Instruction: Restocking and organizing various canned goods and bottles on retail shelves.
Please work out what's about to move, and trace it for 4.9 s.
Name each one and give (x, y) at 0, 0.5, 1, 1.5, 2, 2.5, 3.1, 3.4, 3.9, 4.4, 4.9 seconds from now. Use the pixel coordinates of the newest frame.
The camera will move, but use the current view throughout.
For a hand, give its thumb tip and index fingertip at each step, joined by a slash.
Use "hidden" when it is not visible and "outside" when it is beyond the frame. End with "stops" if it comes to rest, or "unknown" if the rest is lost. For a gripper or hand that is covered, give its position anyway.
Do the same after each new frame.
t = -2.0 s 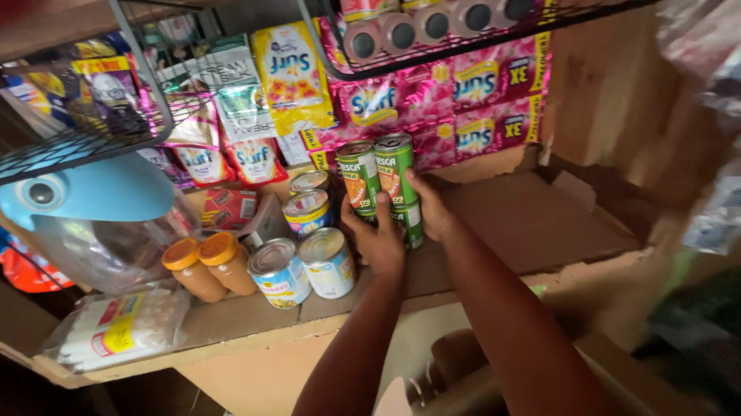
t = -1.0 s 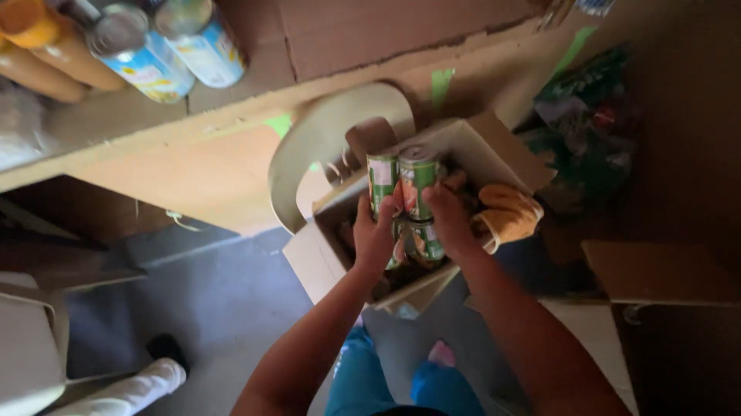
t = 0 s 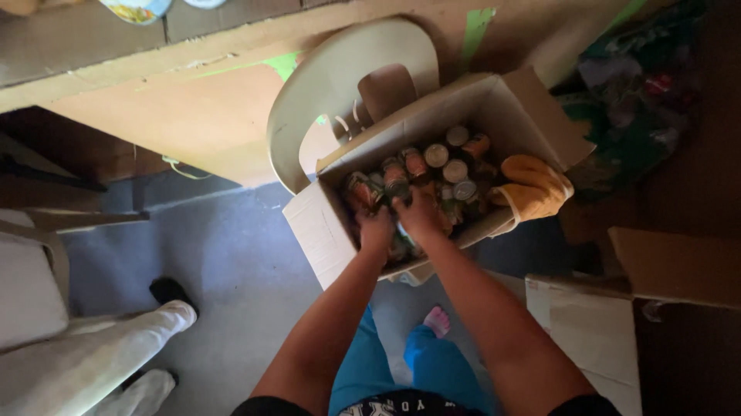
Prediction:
light blue labelled milk can: (137, 9) (137, 9) (137, 9) outside (355, 129) (383, 194) (387, 192) stops
pale blue and white milk can: outside outside outside outside (418, 126) (420, 190) hidden hidden hidden hidden hidden
left hand: (385, 205)/(361, 207) (351, 154)/(309, 127) outside outside (356, 153)/(321, 122) (395, 198)/(370, 186) (388, 180)/(391, 176) (267, 75)/(245, 50) outside outside outside
right hand: (393, 197)/(412, 184) (372, 152)/(377, 138) (130, 12)/outside outside (407, 158)/(431, 110) (418, 203)/(430, 176) (405, 179)/(405, 160) (309, 73)/(305, 40) outside outside outside

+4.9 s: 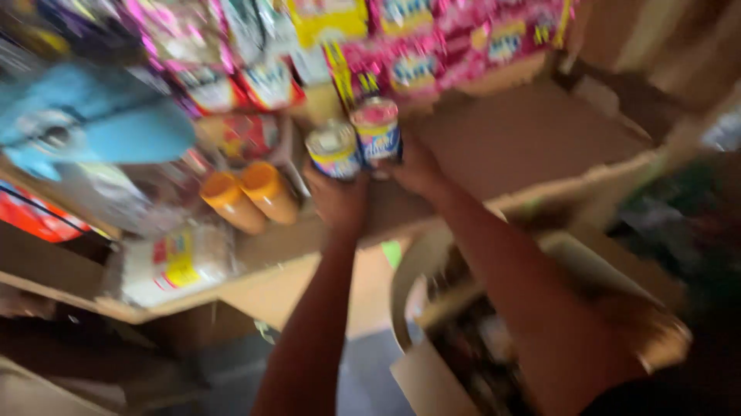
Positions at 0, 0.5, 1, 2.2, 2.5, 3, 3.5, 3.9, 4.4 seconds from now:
stack of blue and yellow Angel milk cans: (336, 155) (462, 231) (538, 296) (526, 284) stops
stack of blue and yellow Angel milk cans: (377, 134) (524, 217) (571, 300) (551, 298) stops
orange cloth: (643, 332) (643, 332) (643, 332) (643, 332) (643, 332) (618, 305) (653, 270) (628, 263) (606, 250)
left hand: (365, 166)/(312, 154) (500, 258)/(443, 219) (560, 306)/(521, 285) (532, 290)/(505, 295) (577, 323)/(537, 295) (616, 330)/(604, 297) (629, 266)/(621, 261) (618, 280)/(598, 246) (573, 256)/(566, 231)
right hand: (375, 164)/(383, 131) (524, 262)/(534, 218) (572, 303)/(565, 305) (561, 311)/(564, 282) (561, 321)/(573, 286) (627, 316)/(625, 298) (672, 277)/(689, 253) (648, 283)/(639, 267) (642, 272)/(633, 266)

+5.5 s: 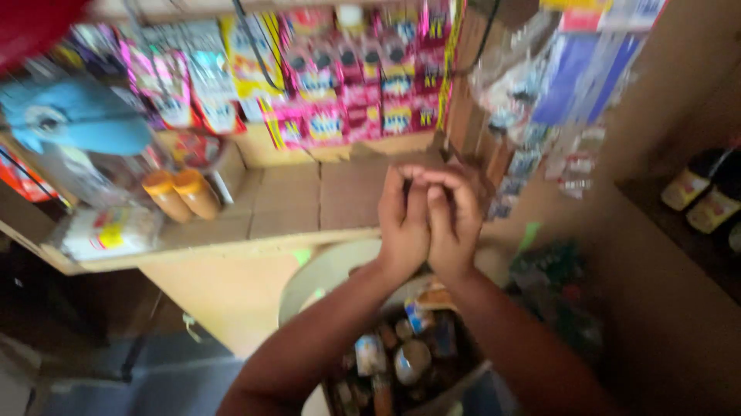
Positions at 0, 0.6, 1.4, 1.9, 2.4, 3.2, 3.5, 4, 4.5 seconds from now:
stack of red sardine cans: hidden outside outside outside outside (433, 125) (443, 198) (422, 338) (435, 335)
stack of green sardine cans: hidden outside outside outside outside (473, 49) (500, 191) (448, 343) (453, 346)
left hand: (420, 180)/(423, 179) outside outside outside outside unknown
right hand: (436, 186)/(429, 178) outside outside outside outside (516, 28)/(518, 8) (485, 232)/(503, 205) (450, 337)/(444, 343) (447, 345)/(435, 348)

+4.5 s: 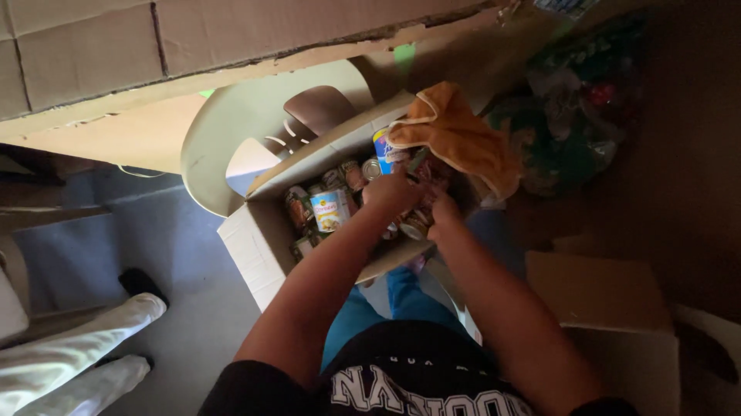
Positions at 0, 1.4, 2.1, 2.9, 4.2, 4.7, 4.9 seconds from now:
stack of red sardine cans: hidden hidden hidden hidden hidden (401, 179) (383, 200)
left hand: (430, 187)/(399, 168) (372, 128)/(377, 100) unknown
right hand: (429, 183)/(414, 186) (384, 109)/(377, 77) unknown

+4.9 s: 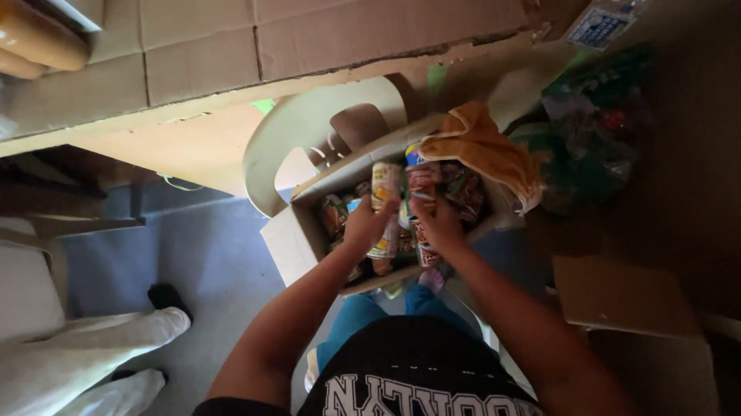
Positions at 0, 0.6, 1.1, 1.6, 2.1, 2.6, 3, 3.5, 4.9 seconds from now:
stack of white and green Young's Town cans: (384, 208) (373, 209) (361, 181) hidden hidden hidden hidden hidden hidden
stack of red sardine cans: (425, 210) (408, 215) (390, 194) hidden hidden hidden hidden hidden hidden
left hand: (397, 200)/(380, 203) (382, 187)/(368, 195) (379, 217)/(357, 206) (360, 185)/(358, 174) unknown
right hand: (414, 201)/(418, 190) (391, 193)/(402, 205) (380, 214)/(391, 200) (360, 181)/(358, 168) unknown

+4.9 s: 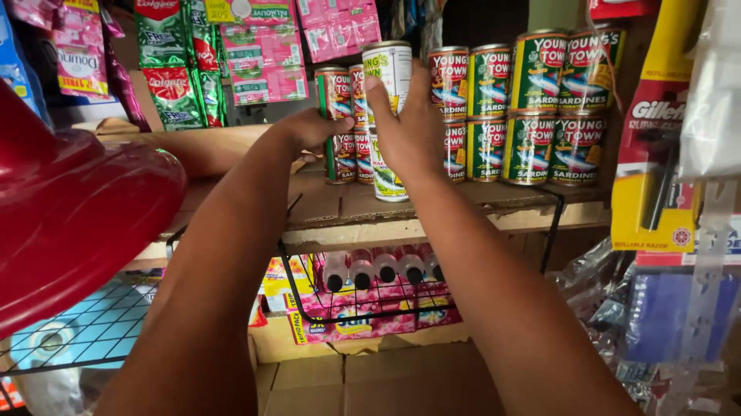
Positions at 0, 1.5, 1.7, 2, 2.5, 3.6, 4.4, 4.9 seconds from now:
stack of white and green Young's Town cans: (390, 121) (455, 239) (522, 339) outside outside hidden hidden hidden
stack of red sardine cans: (337, 125) (357, 211) (392, 307) outside outside hidden hidden hidden
left hand: (353, 123)/(343, 130) (346, 157)/(336, 168) unknown
right hand: (371, 82)/(407, 59) (461, 166)/(464, 173) (491, 271)/(495, 264) outside outside outside outside (547, 140)/(567, 103)

